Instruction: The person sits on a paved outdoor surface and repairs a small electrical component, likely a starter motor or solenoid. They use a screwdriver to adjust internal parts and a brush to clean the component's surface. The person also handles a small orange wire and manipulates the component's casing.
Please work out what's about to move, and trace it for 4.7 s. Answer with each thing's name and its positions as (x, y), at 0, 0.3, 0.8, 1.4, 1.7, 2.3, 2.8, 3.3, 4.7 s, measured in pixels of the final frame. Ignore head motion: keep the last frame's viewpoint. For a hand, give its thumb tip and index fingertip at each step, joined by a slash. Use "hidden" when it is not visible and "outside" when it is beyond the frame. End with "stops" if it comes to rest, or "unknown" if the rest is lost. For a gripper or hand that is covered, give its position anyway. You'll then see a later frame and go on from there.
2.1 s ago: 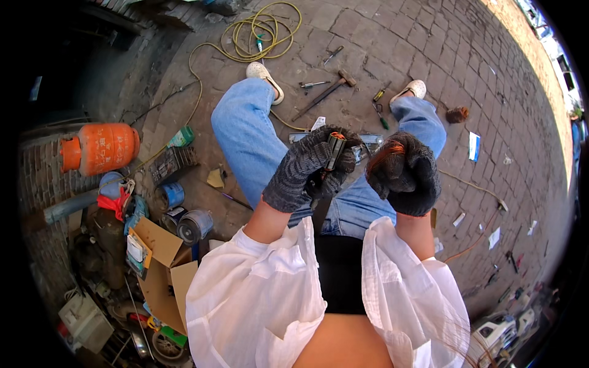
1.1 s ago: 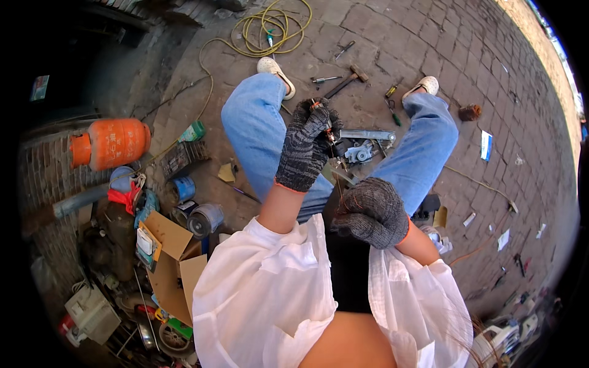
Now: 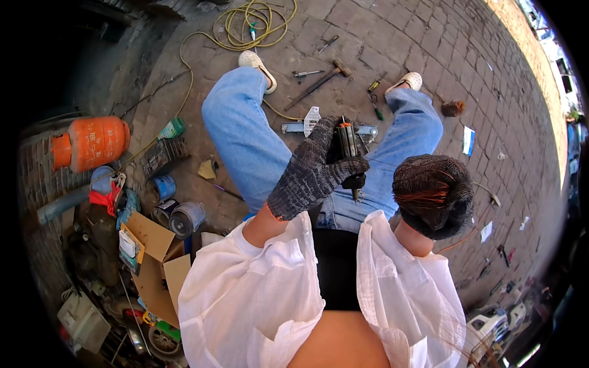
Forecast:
small motor armature with shaft: (347, 143) (334, 147) (296, 120) (303, 111) (301, 110) (308, 119) (316, 126) (326, 126) (330, 127)
coil of copper wire: (423, 194) (453, 146) (488, 120) (482, 120) (443, 119) (353, 128) (351, 142) (360, 145) (342, 151)
left hand: (359, 163)/(341, 123) (331, 155)/(330, 130) (310, 144)/(316, 125) (311, 133)/(319, 114) (314, 132)/(318, 114) (322, 145)/(321, 125) (315, 149)/(324, 132) (334, 153)/(335, 137) (324, 142)/(318, 121)
right hand: (472, 200)/(459, 174) (487, 155)/(470, 167) (519, 118)/(513, 142) (519, 169)/(509, 88) (470, 178)/(465, 94) (346, 150)/(347, 134) (345, 155)/(342, 142) (356, 157)/(350, 145) (346, 158)/(338, 159)

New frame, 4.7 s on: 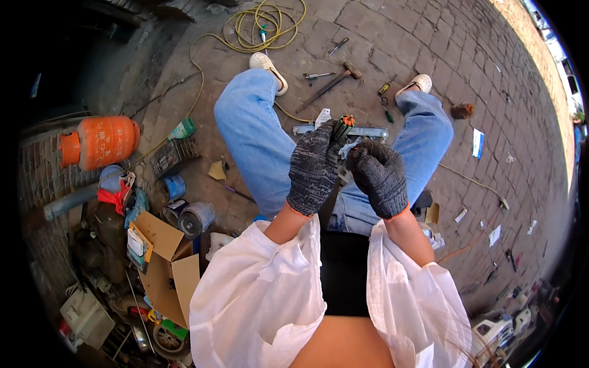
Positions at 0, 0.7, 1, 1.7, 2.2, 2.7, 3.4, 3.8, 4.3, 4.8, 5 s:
small motor armature with shaft: (343, 129) (346, 134) (334, 128) (276, 105) (293, 122) (323, 126) (312, 126) (310, 126) (314, 130) (318, 135) (318, 140)
coil of copper wire: (355, 153) (337, 168) (340, 156) (360, 139) (401, 117) (391, 99) (368, 170) (365, 169) (359, 170) (360, 132) (360, 146)
left hand: (337, 143)/(331, 123) (344, 151)/(345, 143) (339, 144)/(337, 131) (286, 118)/(290, 108) (298, 139)/(295, 126) (325, 149)/(321, 134) (309, 147)/(316, 135) (310, 148)/(313, 132) (325, 154)/(324, 128) (344, 149)/(344, 133) (345, 155)/(337, 140)
right hand: (359, 160)/(351, 161) (339, 179)/(335, 167) (340, 165)/(336, 153) (382, 146)/(351, 120) (426, 117)/(408, 98) (377, 124)/(386, 101) (361, 183)/(364, 176) (361, 179)/(361, 175) (359, 191)/(355, 179) (362, 140)/(346, 129) (366, 154)/(346, 150)

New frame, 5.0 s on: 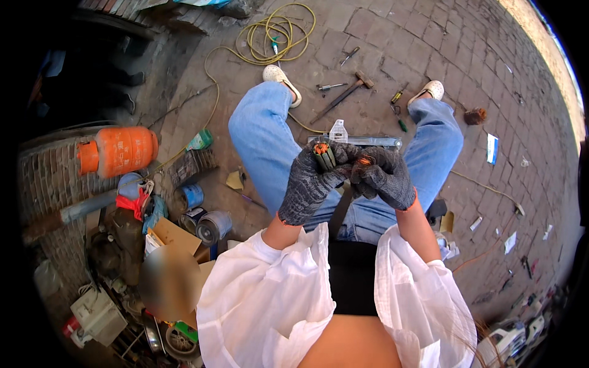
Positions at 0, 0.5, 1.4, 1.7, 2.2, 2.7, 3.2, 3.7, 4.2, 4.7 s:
small motor armature with shaft: (325, 156) (335, 161) (316, 162) (300, 140) (320, 144) (329, 140) (287, 109) (275, 58) (305, 51) (337, 43)
coil of copper wire: (364, 162) (359, 162) (350, 163) (332, 145) (348, 146) (348, 140) (308, 106) (280, 41) (309, 38) (340, 39)
left hand: (350, 171)/(343, 156) (357, 174)/(351, 156) (342, 170)/(334, 153) (325, 145)/(321, 141) (337, 158)/(334, 148) (322, 139)/(340, 146) (282, 98)/(300, 102) (274, 43)/(284, 44) (306, 40)/(315, 43) (341, 41)/(343, 44)
right hand: (369, 171)/(352, 166) (364, 162)/(356, 173) (403, 110)/(391, 99) (364, 128)/(352, 125) (356, 134)/(352, 129) (350, 141)/(348, 131) (346, 135)/(340, 140) (343, 147)/(341, 153) (348, 147)/(357, 141) (352, 154)/(356, 151)

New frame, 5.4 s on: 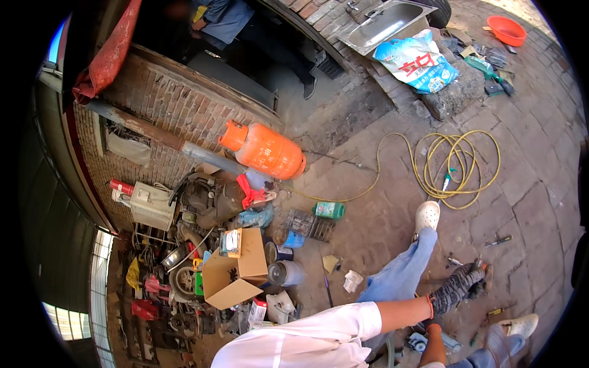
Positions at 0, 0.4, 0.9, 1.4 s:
small motor armature with shaft: (477, 270) (473, 269) (459, 260) (463, 260)
left hand: (482, 268)/(481, 274) (476, 271)/(479, 272) (465, 257)/(468, 262) (474, 249)/(475, 254)
right hand: (429, 318)/(436, 317) (424, 320)/(430, 319) (419, 315)/(421, 317) (424, 298)/(422, 299)

